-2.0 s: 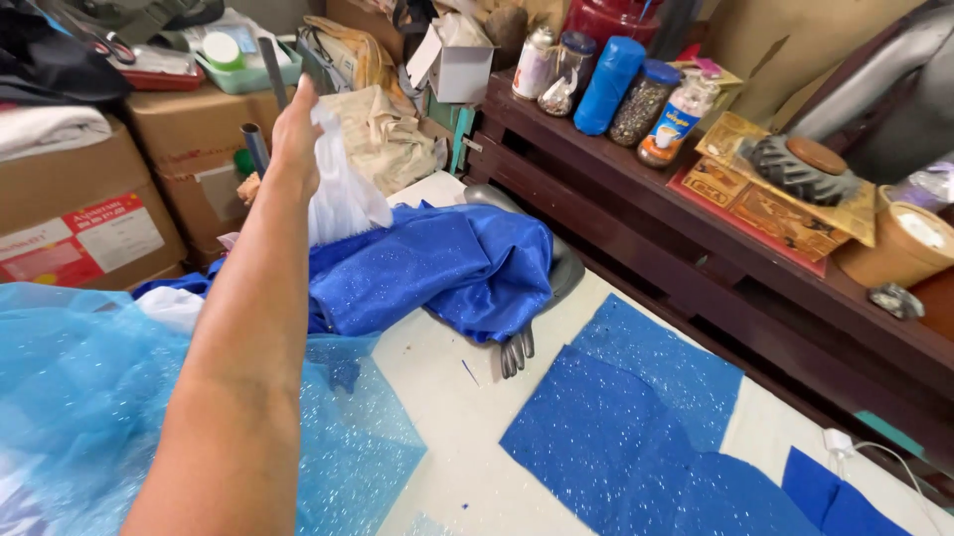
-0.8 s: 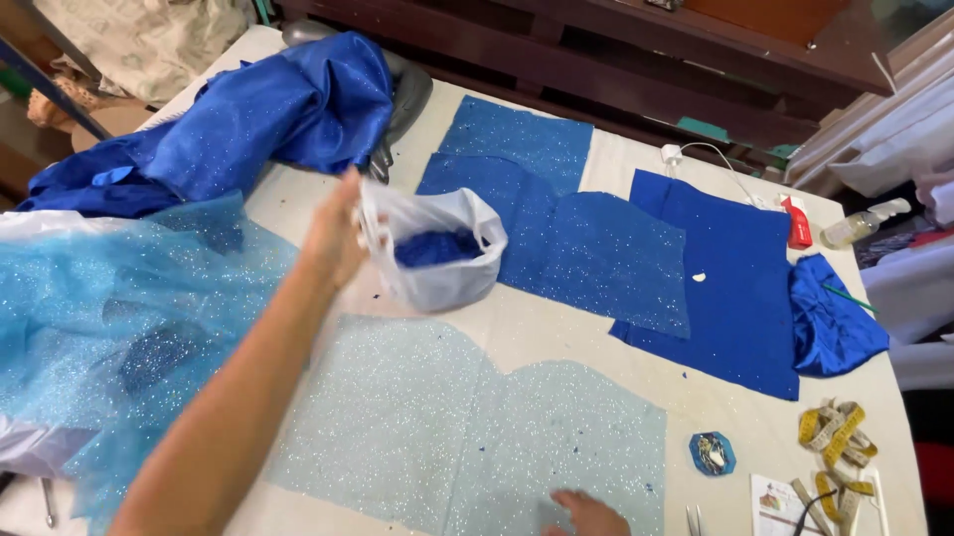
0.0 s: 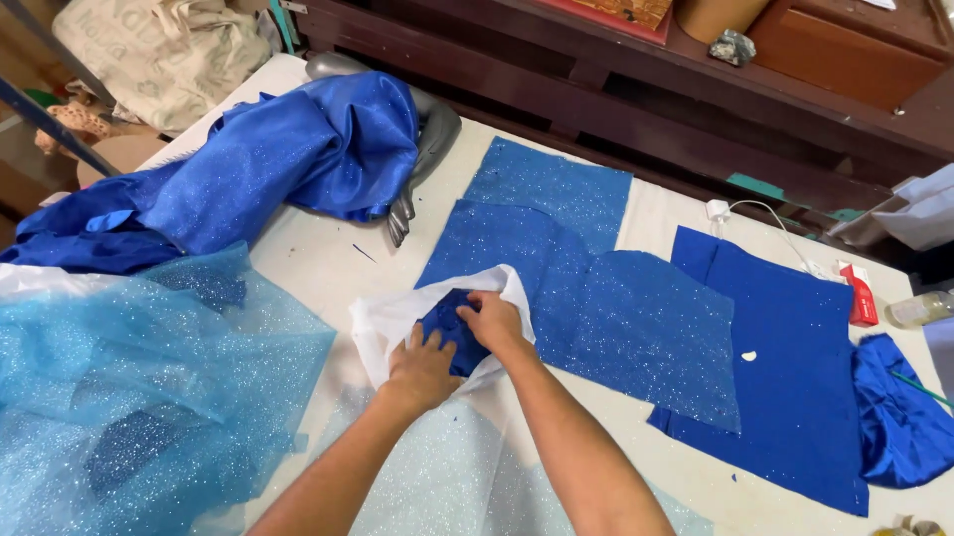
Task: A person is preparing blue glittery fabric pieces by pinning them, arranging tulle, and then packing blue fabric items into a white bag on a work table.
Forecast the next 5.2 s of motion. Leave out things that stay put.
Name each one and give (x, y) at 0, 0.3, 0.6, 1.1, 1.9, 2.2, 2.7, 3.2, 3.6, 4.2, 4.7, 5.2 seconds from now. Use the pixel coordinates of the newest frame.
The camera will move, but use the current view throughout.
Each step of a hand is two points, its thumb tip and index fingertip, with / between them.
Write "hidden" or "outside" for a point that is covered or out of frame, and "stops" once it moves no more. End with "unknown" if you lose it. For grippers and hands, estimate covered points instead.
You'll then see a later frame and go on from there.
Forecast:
white plastic bag: (435, 328) (451, 335) (454, 328) (458, 320) (449, 333) (460, 336) (460, 336) (451, 332) (441, 336) (458, 349) stops
dark blue lace piece: (452, 325) (461, 313) (560, 232) (865, 411) (563, 442) stops
large dark blue lace piece: hidden hidden hidden hidden (459, 323) (480, 338) (477, 332) (477, 296) (491, 292) (466, 280) (460, 302) (469, 306)
left hand: (459, 379)/(450, 342) (462, 383)/(450, 366) (463, 383)/(452, 374) (466, 371)/(476, 355) (466, 386)/(455, 388) (457, 339)/(448, 320) (458, 316)/(457, 298) (427, 301)/(435, 270) (426, 323)/(431, 286) (446, 267)/(450, 268) (435, 264)/(442, 264) (434, 267)/(436, 272)
right hand: (458, 307)/(469, 297) (486, 261)/(480, 255) (656, 172)/(650, 172) (916, 333)/(900, 296) (486, 362)/(483, 352) (498, 374)/(505, 363) (491, 347)/(514, 305) (525, 280)/(518, 269) (544, 245)/(535, 235) (503, 274)/(513, 233) (505, 294)/(515, 289) (525, 279)/(537, 269)

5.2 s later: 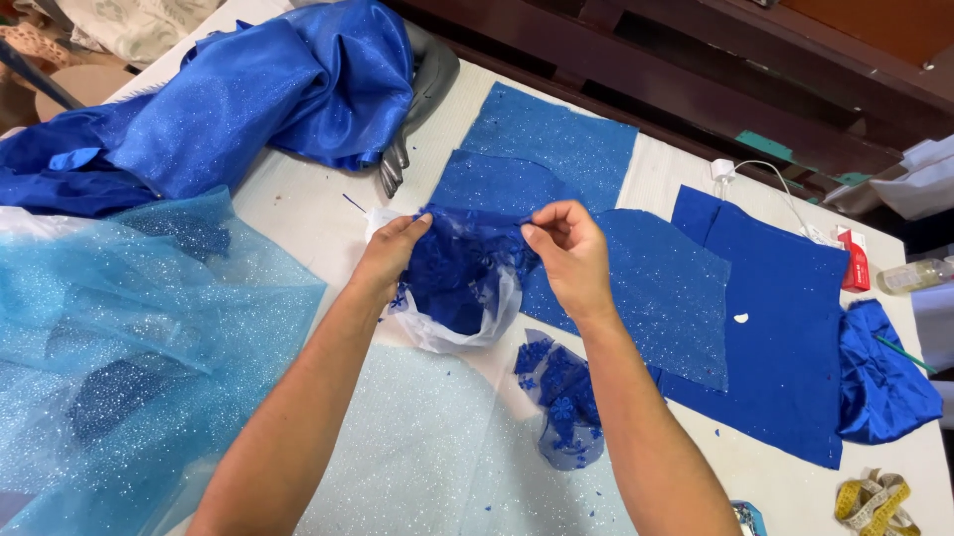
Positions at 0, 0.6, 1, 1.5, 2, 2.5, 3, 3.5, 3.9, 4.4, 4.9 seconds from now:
white plastic bag: (447, 302) (444, 291) (448, 285) (455, 287) (457, 303) (456, 296) (457, 302) (444, 303) (453, 305) (443, 304) (467, 304)
large dark blue lace piece: (465, 256) (624, 156) (782, 330) (595, 367) (616, 352) stops
left hand: (427, 218)/(428, 223) (439, 238)/(433, 232) (455, 342)/(449, 318) (466, 347)/(462, 308) (434, 337)/(432, 338) (468, 321)/(472, 310) (442, 321)/(449, 281) (430, 309)/(441, 279) (451, 324)/(447, 298) (437, 295)/(436, 299) (426, 238)/(434, 245)
right hand: (524, 230)/(537, 221) (812, 111)/(849, 131) (853, 204)/(851, 188) (598, 306)/(585, 299) (524, 328)/(529, 311) (517, 305)/(509, 306) (487, 339)/(500, 288) (510, 285)/(506, 275) (560, 249)/(560, 240) (508, 309)/(502, 306) (514, 313)/(522, 266)

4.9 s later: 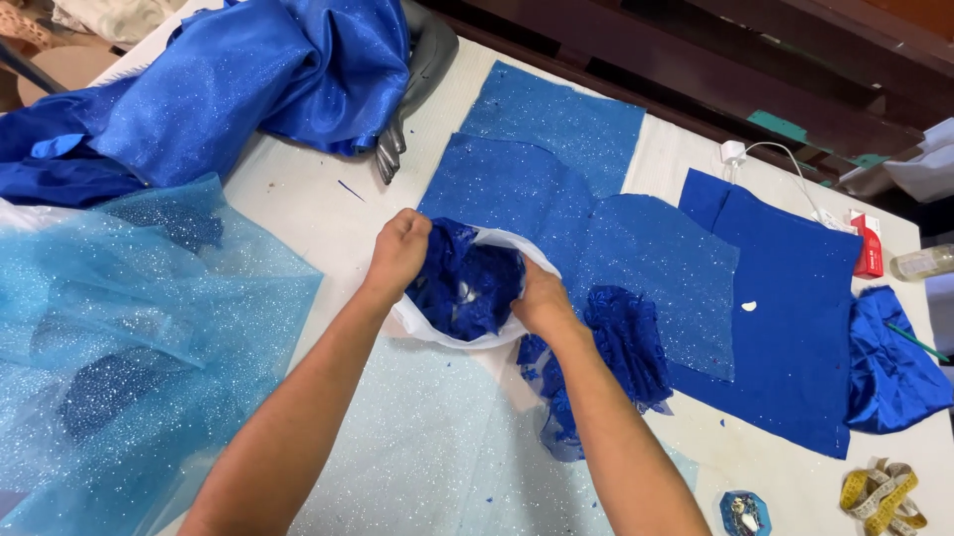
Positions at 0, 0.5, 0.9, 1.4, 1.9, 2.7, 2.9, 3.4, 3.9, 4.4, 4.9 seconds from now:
white plastic bag: (465, 295) (465, 291) (466, 294) (461, 298) (461, 298) (455, 288) (460, 295) (447, 310) (465, 298) (451, 280) (323, 206)
small blue embroidered lace piece: hidden hidden hidden hidden hidden hidden (460, 295) (463, 283) (622, 247) (735, 235) (606, 232)
left hand: (422, 226)/(431, 233) (399, 220)/(410, 226) (419, 233)/(418, 210) (422, 225)/(425, 204) (446, 240)/(463, 226) (423, 290)/(424, 286) (432, 265)/(424, 260) (437, 232)/(418, 239) (408, 269)/(416, 263) (372, 258)/(397, 200) (258, 192)/(245, 138)
right hand: (514, 303)/(523, 255) (491, 286)/(493, 274) (522, 246)/(515, 239) (581, 213)/(571, 212) (547, 221)/(532, 225) (489, 330)/(475, 310) (504, 309)/(493, 287) (502, 274)/(500, 258) (675, 225)/(687, 206) (769, 240)/(820, 203) (641, 218)/(656, 200)

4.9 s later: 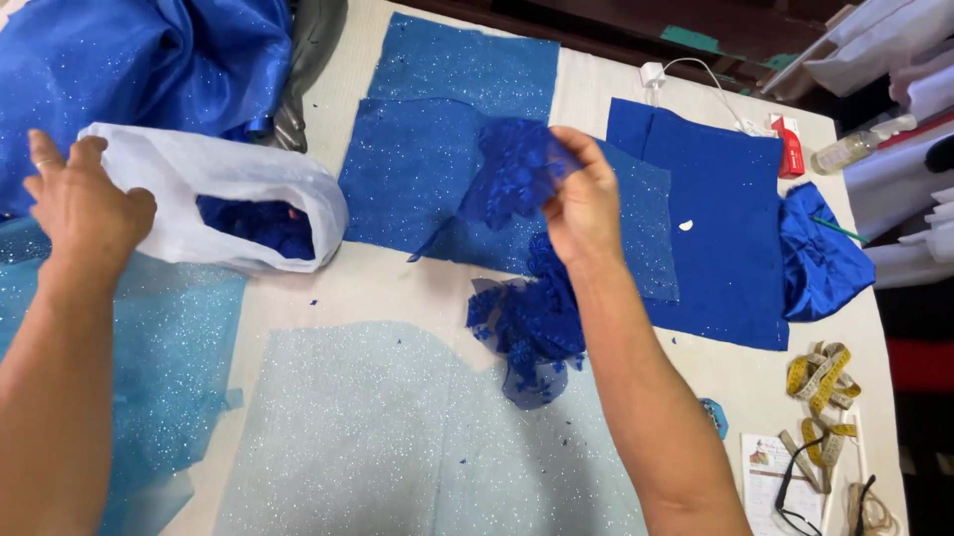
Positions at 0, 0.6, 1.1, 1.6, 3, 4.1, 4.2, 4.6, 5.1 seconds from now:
large dark blue lace piece: (549, 301) (549, 301) (549, 301) (549, 301) (580, 297) (518, 290) (517, 290) (539, 287) (531, 290)
small blue embroidered lace piece: (511, 176) (460, 190) (424, 244) (417, 233) stops
left hand: (131, 199)/(96, 140) (418, 249)/(411, 224) (352, 243)/(336, 222) (367, 212)/(338, 187) (533, 346)/(540, 317) (396, 298)/(377, 276) (393, 298)/(385, 282) (368, 265)/(364, 253) (372, 282)/(367, 273)
right hand: (542, 155)/(553, 132) (493, 168)/(498, 153) (483, 283)/(480, 256) (464, 308)/(461, 264) (830, 493)/(853, 491) (561, 293)/(575, 285) (562, 292)/(571, 287) (615, 264)/(617, 261) (593, 314)/(601, 316)

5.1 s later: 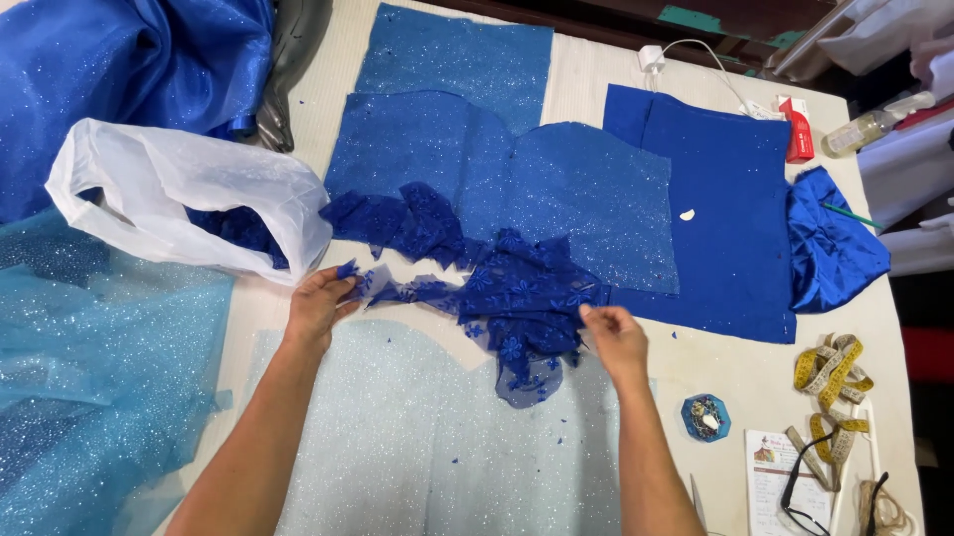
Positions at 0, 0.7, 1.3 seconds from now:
left hand: (353, 282)/(349, 273) (354, 285)/(356, 280) (332, 269)/(330, 259)
right hand: (582, 310)/(590, 313) (562, 321)/(572, 320) (601, 292)/(603, 291)

